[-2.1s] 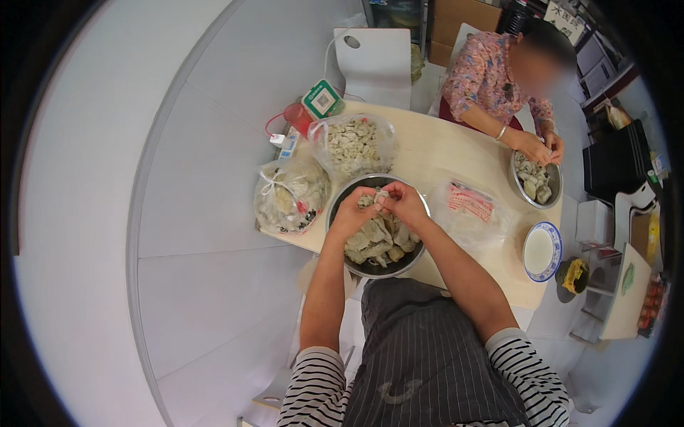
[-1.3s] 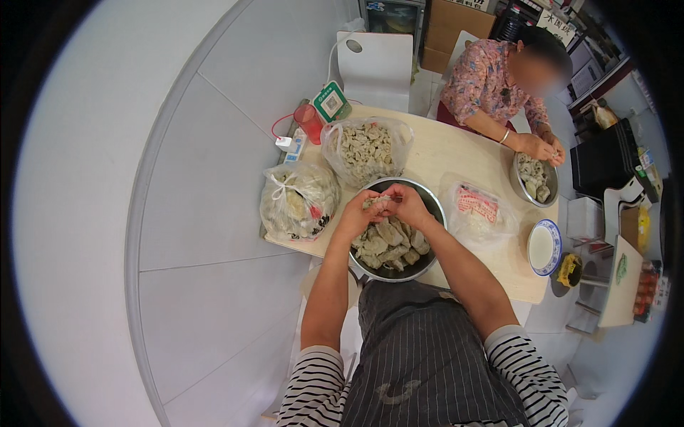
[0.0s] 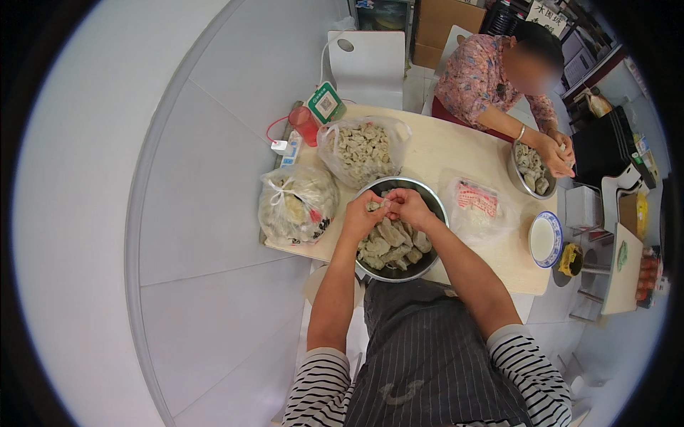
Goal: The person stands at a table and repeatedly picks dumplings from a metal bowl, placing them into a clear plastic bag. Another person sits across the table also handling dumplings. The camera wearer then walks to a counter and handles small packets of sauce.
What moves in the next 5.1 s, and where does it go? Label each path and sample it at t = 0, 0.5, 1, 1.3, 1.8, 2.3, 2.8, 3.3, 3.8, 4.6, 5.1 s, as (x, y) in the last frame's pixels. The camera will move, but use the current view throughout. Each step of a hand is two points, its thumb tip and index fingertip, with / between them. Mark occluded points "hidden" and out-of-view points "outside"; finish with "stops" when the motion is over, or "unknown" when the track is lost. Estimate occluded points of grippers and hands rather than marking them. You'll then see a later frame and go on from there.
left hand: (385, 208)/(379, 205) (380, 206)/(377, 202) (383, 204)/(380, 203) (376, 205)/(372, 201) (373, 221)/(380, 215) (401, 204)/(394, 196) (414, 212)/(399, 198) (412, 201)/(406, 188) (414, 213)/(410, 208) (391, 215)/(390, 221) (390, 219)/(388, 215)
right hand: (386, 204)/(385, 202) (387, 204)/(385, 199) (387, 205)/(388, 202) (399, 196)/(394, 190) (413, 218)/(410, 213) (419, 216)/(416, 196) (423, 213)/(419, 195) (422, 212)/(421, 195) (417, 211)/(413, 200) (412, 214)/(412, 206) (408, 223)/(409, 214)

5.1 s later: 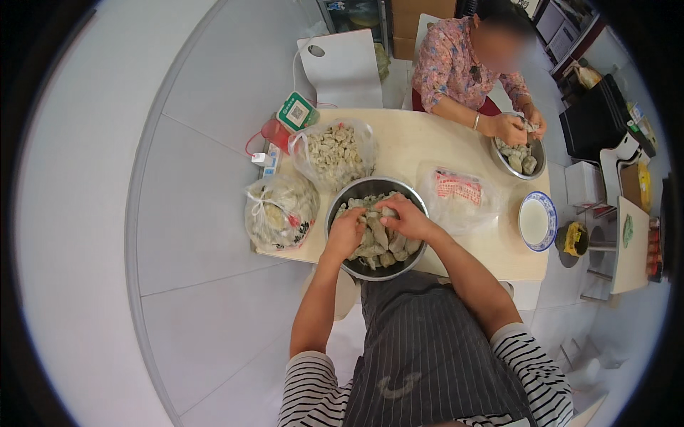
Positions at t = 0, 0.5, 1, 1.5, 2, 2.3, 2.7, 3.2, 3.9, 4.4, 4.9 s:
left hand: (365, 219)/(363, 215) (371, 207)/(372, 206) (378, 213)/(377, 210) (383, 216)/(378, 210) (380, 213)/(378, 210) (371, 208)/(370, 206) (363, 201)/(359, 201) (372, 213)/(370, 211) (374, 210)/(371, 210) (383, 218)/(379, 212) (382, 217)/(378, 213)

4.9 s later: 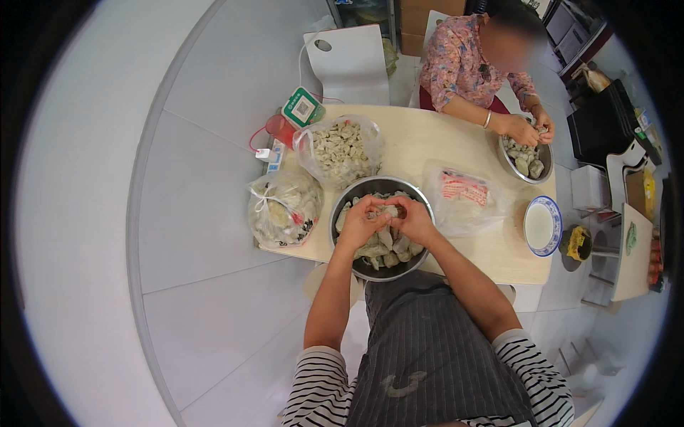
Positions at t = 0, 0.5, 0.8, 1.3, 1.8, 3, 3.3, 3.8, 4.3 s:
left hand: (386, 216)/(382, 212) (375, 213)/(370, 215) (379, 211)/(375, 209) (385, 214)/(380, 208) (369, 209)/(367, 203) (386, 206)/(385, 202) (382, 209)/(377, 208) (370, 210)/(368, 206) (369, 209)/(367, 204)

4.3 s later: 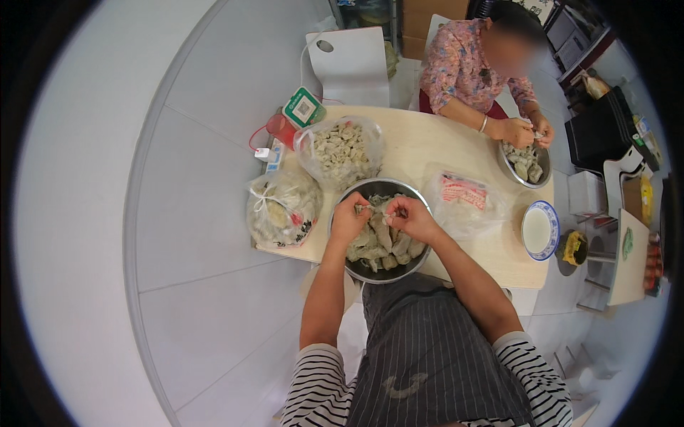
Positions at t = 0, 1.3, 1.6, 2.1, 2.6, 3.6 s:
pale grey-green dumpling: (387, 216) (382, 199) (381, 197) hidden hidden hidden
left hand: (370, 211)/(368, 205) (386, 201)/(382, 197) (376, 201)/(375, 193) (382, 215)/(379, 201) (382, 206)/(378, 208) (369, 208)/(367, 206)
right hand: (389, 222)/(390, 215) (390, 198)/(390, 195) (396, 200)/(389, 191) (394, 218)/(386, 202) (388, 219)/(396, 209) (389, 217)/(388, 210)

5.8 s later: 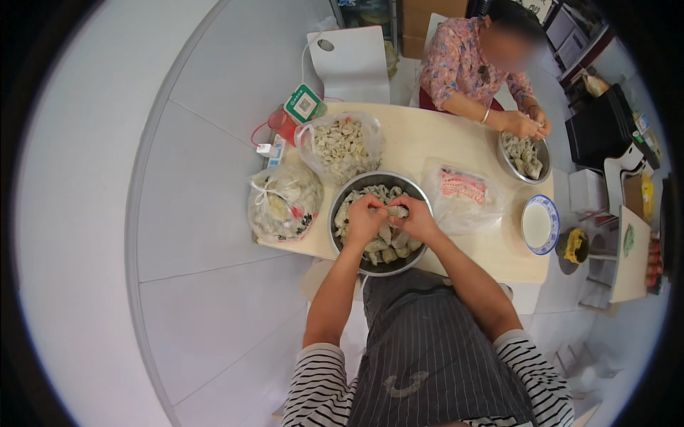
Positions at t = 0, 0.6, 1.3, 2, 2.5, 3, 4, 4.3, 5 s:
left hand: (382, 209)/(381, 207) (387, 217)/(385, 211) (386, 214)/(381, 211) (381, 209)/(377, 206) (375, 211)/(374, 207) (368, 204)/(366, 201) (383, 220)/(379, 215) (367, 209)/(367, 204) (383, 210)/(376, 207)

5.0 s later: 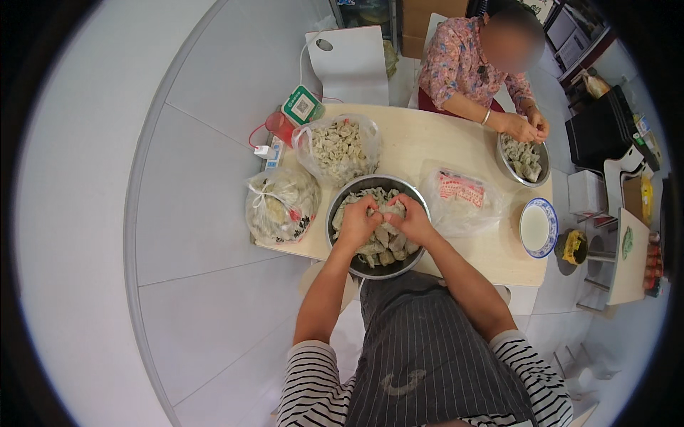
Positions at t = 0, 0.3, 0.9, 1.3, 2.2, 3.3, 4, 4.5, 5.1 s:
pale grey-green dumpling: (393, 210) (397, 214) (394, 212) (393, 207) (387, 206) (396, 199) (390, 207) (404, 198) (393, 209)
left hand: (380, 214)/(372, 210) (379, 217)/(375, 208) (381, 217)/(380, 208) (379, 214)/(374, 209) (381, 212)/(376, 209) (378, 213)/(375, 214) (379, 212)/(375, 215) (372, 212)/(368, 208) (362, 202)/(361, 204)
right hand: (386, 217)/(391, 206) (393, 221)/(395, 207) (390, 219)/(393, 201) (388, 217)/(387, 201) (385, 218)/(389, 197) (391, 201)/(398, 192) (387, 201)/(385, 200) (401, 197)/(400, 193) (387, 213)/(388, 209)

